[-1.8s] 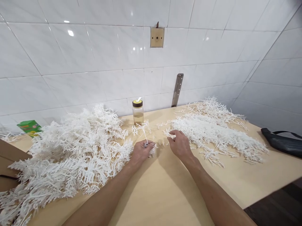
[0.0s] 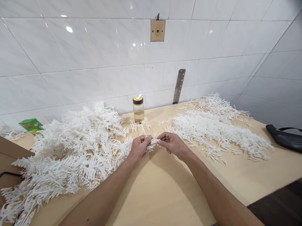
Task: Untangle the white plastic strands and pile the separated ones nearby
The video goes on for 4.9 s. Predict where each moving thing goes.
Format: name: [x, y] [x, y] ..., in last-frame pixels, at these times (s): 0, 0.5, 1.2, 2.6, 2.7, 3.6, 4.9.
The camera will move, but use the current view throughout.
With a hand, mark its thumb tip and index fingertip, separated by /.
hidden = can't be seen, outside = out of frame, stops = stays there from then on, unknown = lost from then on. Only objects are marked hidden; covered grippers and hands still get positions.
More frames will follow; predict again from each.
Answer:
left hand: [153, 135]/[151, 144] [152, 137]/[152, 142] [157, 140]/[155, 140] [157, 141]/[154, 146] [156, 142]/[154, 146] [154, 137]/[153, 141] [154, 141]/[153, 145]
right hand: [157, 141]/[158, 140] [159, 139]/[160, 137] [160, 137]/[160, 137] [161, 137]/[160, 139] [163, 137]/[162, 140] [157, 138]/[158, 143] [170, 136]/[168, 138]

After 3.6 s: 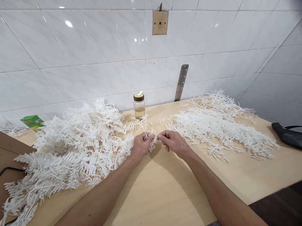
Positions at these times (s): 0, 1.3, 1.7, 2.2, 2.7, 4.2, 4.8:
right hand: [158, 135]/[159, 140] [171, 134]/[169, 135] [156, 137]/[157, 140] [161, 137]/[159, 138] [160, 137]/[158, 139] [164, 137]/[162, 139] [155, 139]/[156, 141]

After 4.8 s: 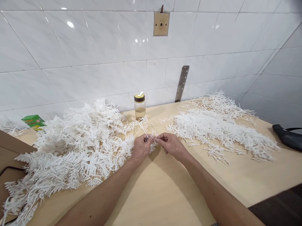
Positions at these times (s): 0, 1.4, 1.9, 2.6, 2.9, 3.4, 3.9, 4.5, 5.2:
left hand: [154, 136]/[154, 140] [156, 136]/[155, 139] [155, 137]/[154, 141] [153, 133]/[152, 136] [154, 134]/[152, 133] [156, 135]/[157, 134] [156, 136]/[156, 134] [157, 137]/[154, 135] [156, 135]/[153, 135]
right hand: [156, 140]/[157, 141] [159, 140]/[158, 138] [158, 144]/[158, 147] [161, 138]/[163, 138] [154, 140]/[155, 143] [155, 136]/[157, 139] stops

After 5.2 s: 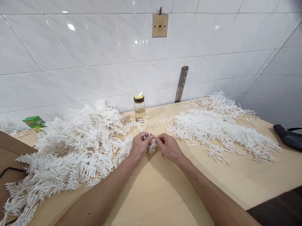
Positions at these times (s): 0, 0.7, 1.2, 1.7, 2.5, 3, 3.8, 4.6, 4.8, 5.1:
left hand: [155, 135]/[152, 136] [151, 131]/[152, 133] [149, 129]/[152, 129] [157, 138]/[154, 141] [158, 138]/[155, 141] [155, 139]/[154, 141] [155, 138]/[152, 143] [155, 141]/[151, 146] [154, 140]/[150, 145] [153, 139]/[150, 144]
right hand: [157, 139]/[157, 141] [162, 135]/[162, 136] [153, 142]/[153, 145] [158, 136]/[157, 137] [159, 136]/[159, 135] [158, 137]/[159, 138] [160, 139]/[160, 141] [160, 140]/[159, 142] [164, 137]/[161, 139] [165, 134]/[163, 135]

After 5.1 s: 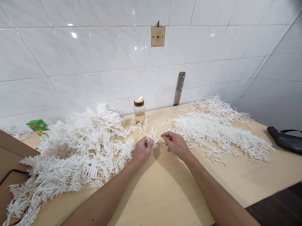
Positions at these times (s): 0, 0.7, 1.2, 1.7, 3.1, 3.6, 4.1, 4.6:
left hand: [153, 141]/[150, 146] [155, 141]/[153, 145] [156, 140]/[151, 147] [154, 140]/[152, 146] [150, 137]/[147, 143] [149, 134]/[148, 141] [150, 135]/[148, 141] [152, 137]/[150, 143]
right hand: [164, 136]/[163, 137] [156, 141]/[157, 143] [160, 141]/[159, 143] [165, 137]/[165, 137] [154, 147]/[152, 152] [159, 136]/[159, 140] [156, 141]/[154, 139] [155, 142]/[155, 145]

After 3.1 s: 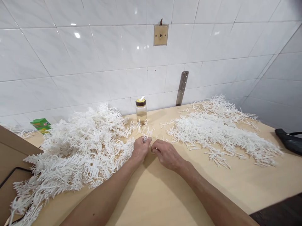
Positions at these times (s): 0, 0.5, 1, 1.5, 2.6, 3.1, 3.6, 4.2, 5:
tangled bunch of white plastic strands: [148, 141] [150, 142] [151, 142] [152, 144] [150, 142] [141, 137] [148, 138] [157, 138] [158, 142]
right hand: [155, 148]/[153, 153] [161, 137]/[160, 141] [157, 142]/[156, 140] [157, 143]/[156, 146] [155, 145]/[154, 146] [153, 149]/[153, 152] [164, 138]/[161, 139] [158, 136]/[160, 144] [162, 139]/[161, 143]

